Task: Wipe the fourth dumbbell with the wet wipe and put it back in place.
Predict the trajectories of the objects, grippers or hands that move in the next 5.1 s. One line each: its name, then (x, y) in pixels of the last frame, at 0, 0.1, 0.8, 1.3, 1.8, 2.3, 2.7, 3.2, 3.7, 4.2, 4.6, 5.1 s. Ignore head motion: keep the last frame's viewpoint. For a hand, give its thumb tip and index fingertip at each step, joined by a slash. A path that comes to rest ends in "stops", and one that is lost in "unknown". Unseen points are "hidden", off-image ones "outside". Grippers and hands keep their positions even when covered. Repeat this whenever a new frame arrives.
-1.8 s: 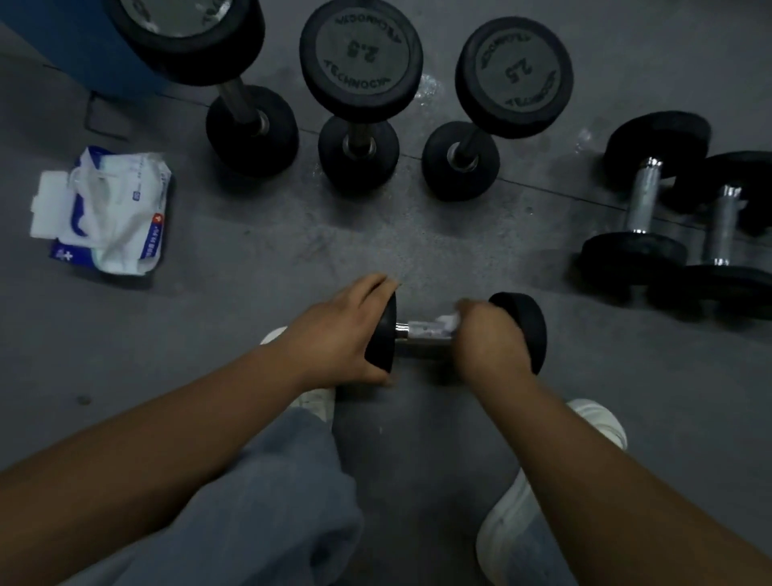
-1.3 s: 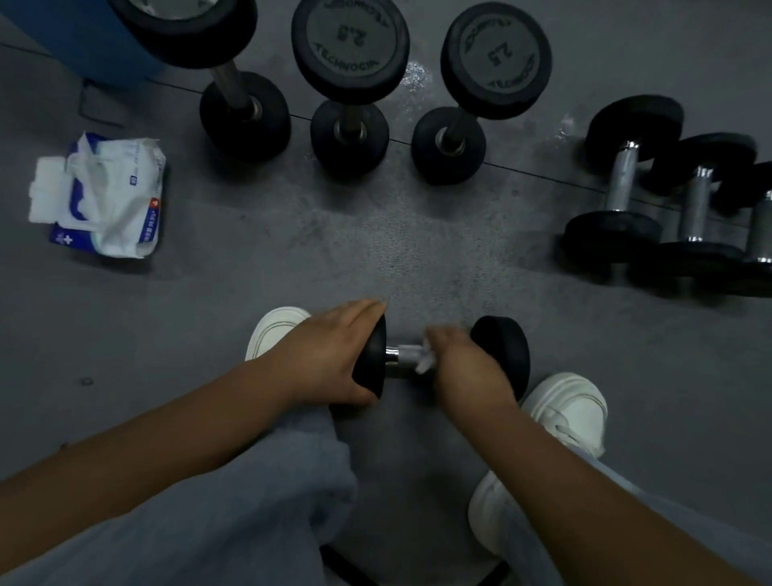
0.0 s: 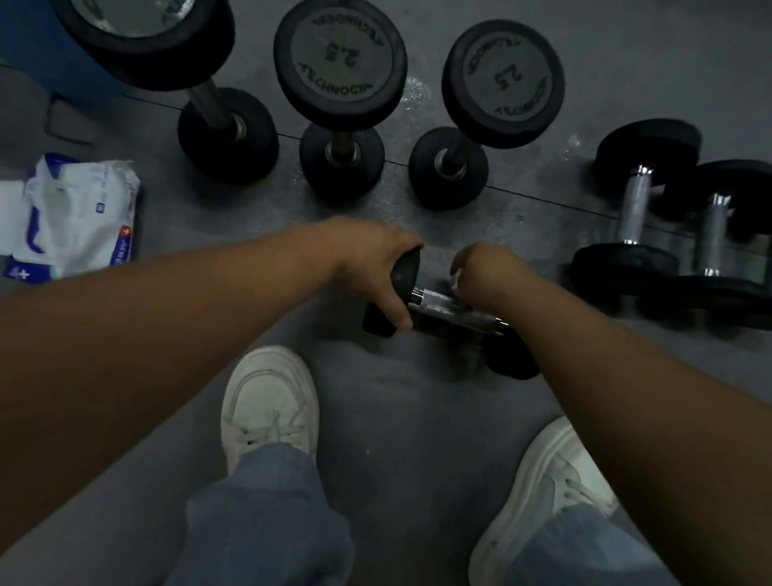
black dumbbell with chrome handle: (456, 311) (458, 299) (473, 308) (486, 412) (448, 304) (437, 272) (442, 319) (447, 357) (443, 325) stops
white wet wipe: (456, 282) (470, 249) (461, 287) (479, 386) (448, 318) (439, 250) (445, 315) (427, 353) (444, 305) (428, 308) (414, 304) (404, 311)
left hand: (410, 323)/(421, 245) (414, 308)/(420, 246) (420, 361)/(416, 258) (429, 480)/(439, 367) (371, 374)/(394, 289) (384, 314)/(385, 203) (393, 366)/(396, 259) (387, 410)/(399, 303) (386, 359)/(401, 275) (390, 362)/(403, 276) (392, 361)/(404, 275) (391, 350)/(403, 266)
right hand: (460, 284)/(458, 271) (478, 256)/(472, 244) (444, 321)/(436, 303) (472, 429)/(466, 396) (458, 323)/(449, 302) (416, 288)/(413, 249) (434, 334)/(431, 311) (433, 353)/(425, 327) (463, 306)/(459, 283) (442, 315)/(431, 305) (419, 324)/(411, 310) (407, 335)/(399, 308)

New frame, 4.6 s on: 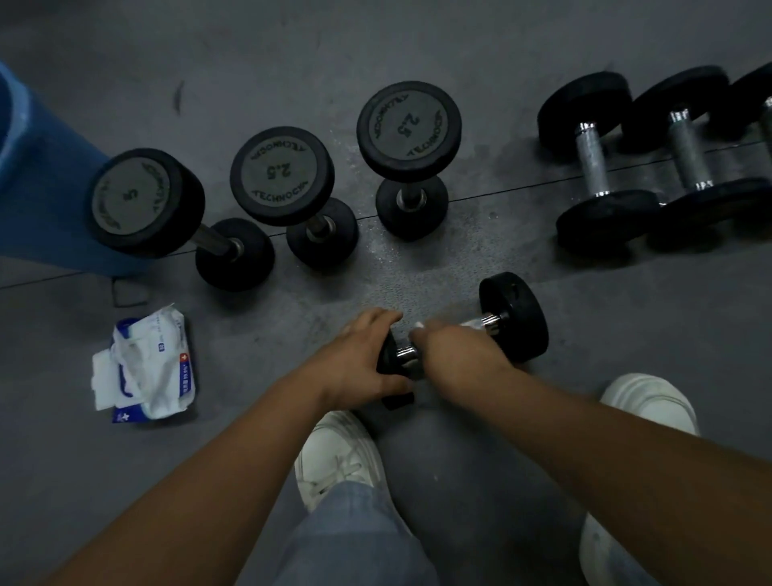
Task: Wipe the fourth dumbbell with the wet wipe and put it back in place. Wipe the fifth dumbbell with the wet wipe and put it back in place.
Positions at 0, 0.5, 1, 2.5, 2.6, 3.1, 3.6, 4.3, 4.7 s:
black dumbbell with chrome handle: (454, 336) (452, 336) (446, 324) (439, 305) (437, 306) (461, 295) (552, 288) (556, 157) (530, 132)
white wet wipe: (419, 329) (410, 338) (407, 332) (397, 319) (434, 294) (511, 229) (649, 230) (721, 94) (650, 126)
left hand: (412, 386)/(401, 307) (409, 377)/(396, 300) (405, 389)/(383, 293) (409, 362)/(369, 284) (409, 357)/(371, 282) (443, 337)/(411, 222) (612, 363)/(637, 228) (620, 183)/(628, 58) (577, 143)/(585, 39)
right hand: (428, 344)/(419, 334) (419, 358)/(407, 337) (423, 339)/(412, 329) (409, 332)/(395, 314) (438, 299)/(428, 293) (538, 249)/(498, 215) (656, 283)/(631, 223) (746, 109)/(699, 91) (661, 150)/(644, 124)

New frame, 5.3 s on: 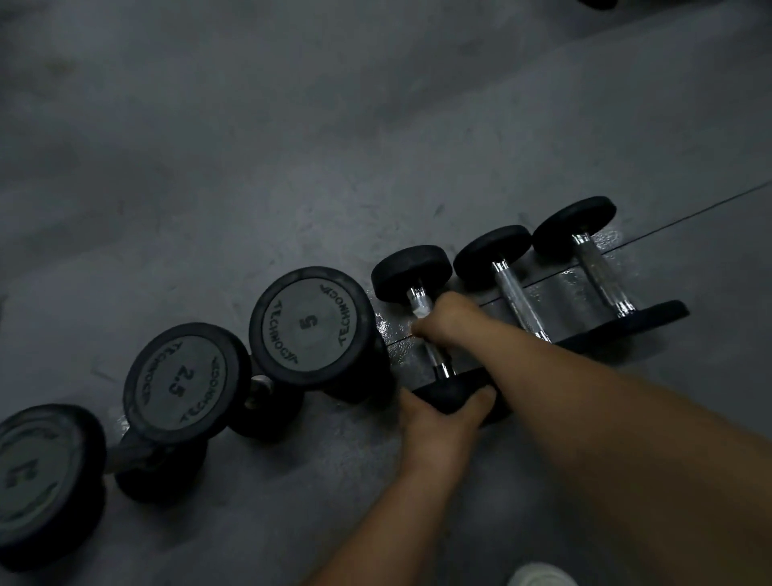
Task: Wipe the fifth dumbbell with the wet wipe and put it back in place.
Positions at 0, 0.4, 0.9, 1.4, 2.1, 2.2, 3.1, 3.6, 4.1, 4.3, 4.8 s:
black dumbbell with chrome handle: (432, 335) (419, 386) outside outside outside outside outside outside stops
white wet wipe: (421, 311) (414, 360) outside outside outside outside outside outside outside outside outside
left hand: (501, 393)/(428, 378) (455, 482)/(405, 458) outside outside outside outside outside outside outside outside outside
right hand: (411, 326)/(432, 319) (398, 375)/(420, 374) outside outside outside outside outside outside outside outside outside

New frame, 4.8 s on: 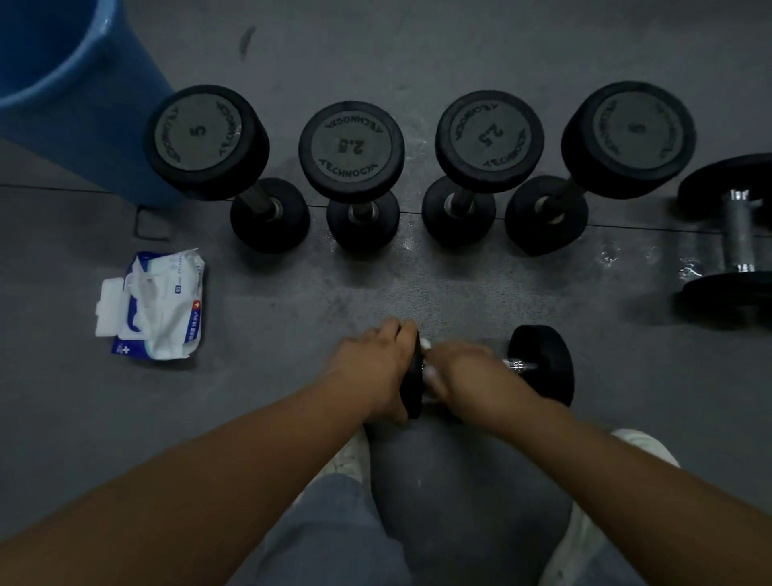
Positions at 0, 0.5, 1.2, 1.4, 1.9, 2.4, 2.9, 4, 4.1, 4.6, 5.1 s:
white wet wipe: (426, 353) (429, 358) (435, 359) (431, 359) (432, 343) (430, 373) (427, 377) (427, 374) (428, 373) (427, 361) (425, 348)
right hand: (425, 365)/(423, 351) (434, 376)/(425, 357) (442, 336)/(439, 334) (445, 358)/(429, 342) (437, 386)/(419, 341) (427, 384)/(427, 375) (429, 372)/(421, 365) (422, 375)/(424, 365) (429, 377)/(426, 380) (437, 391)/(428, 346) (436, 380)/(418, 343)

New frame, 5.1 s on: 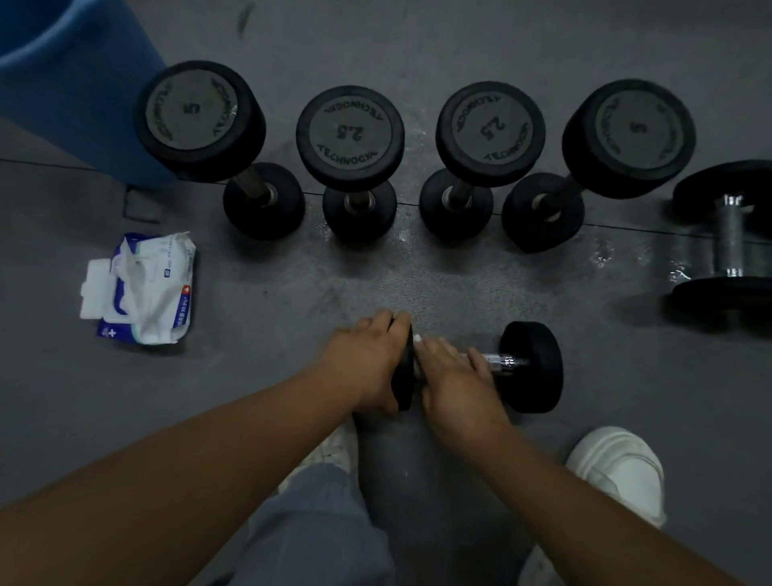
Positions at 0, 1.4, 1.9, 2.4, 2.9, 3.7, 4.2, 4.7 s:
white wet wipe: (417, 342) (421, 385) (422, 364) (419, 363) (421, 379) (445, 370) (422, 335) (447, 334)
right hand: (426, 373)/(410, 336) (430, 388)/(423, 382) (426, 373)/(416, 349) (424, 360)/(416, 359) (425, 392)/(426, 383) (436, 378)/(432, 380) (422, 389)/(418, 351) (437, 341)/(444, 347)

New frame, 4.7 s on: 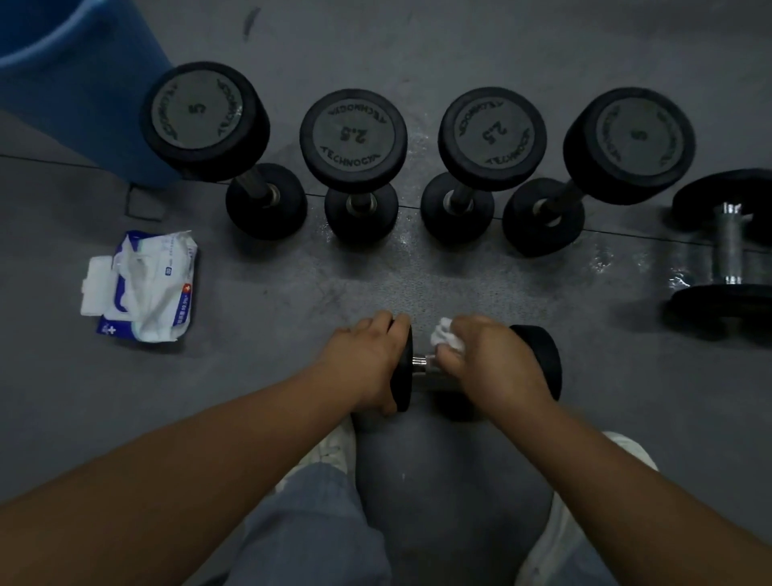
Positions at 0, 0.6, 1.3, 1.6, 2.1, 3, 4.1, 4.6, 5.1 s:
white wet wipe: (446, 336) (423, 343) (495, 334) (492, 335) (420, 347) (416, 344) (525, 379) (495, 377) (493, 391)
right hand: (436, 343)/(443, 349) (425, 354)/(417, 343) (498, 365)/(489, 341) (492, 368)/(495, 330) (431, 359)/(421, 336) (423, 359)/(415, 331) (513, 380)/(518, 369) (486, 374)/(478, 370) (498, 370)/(479, 368)

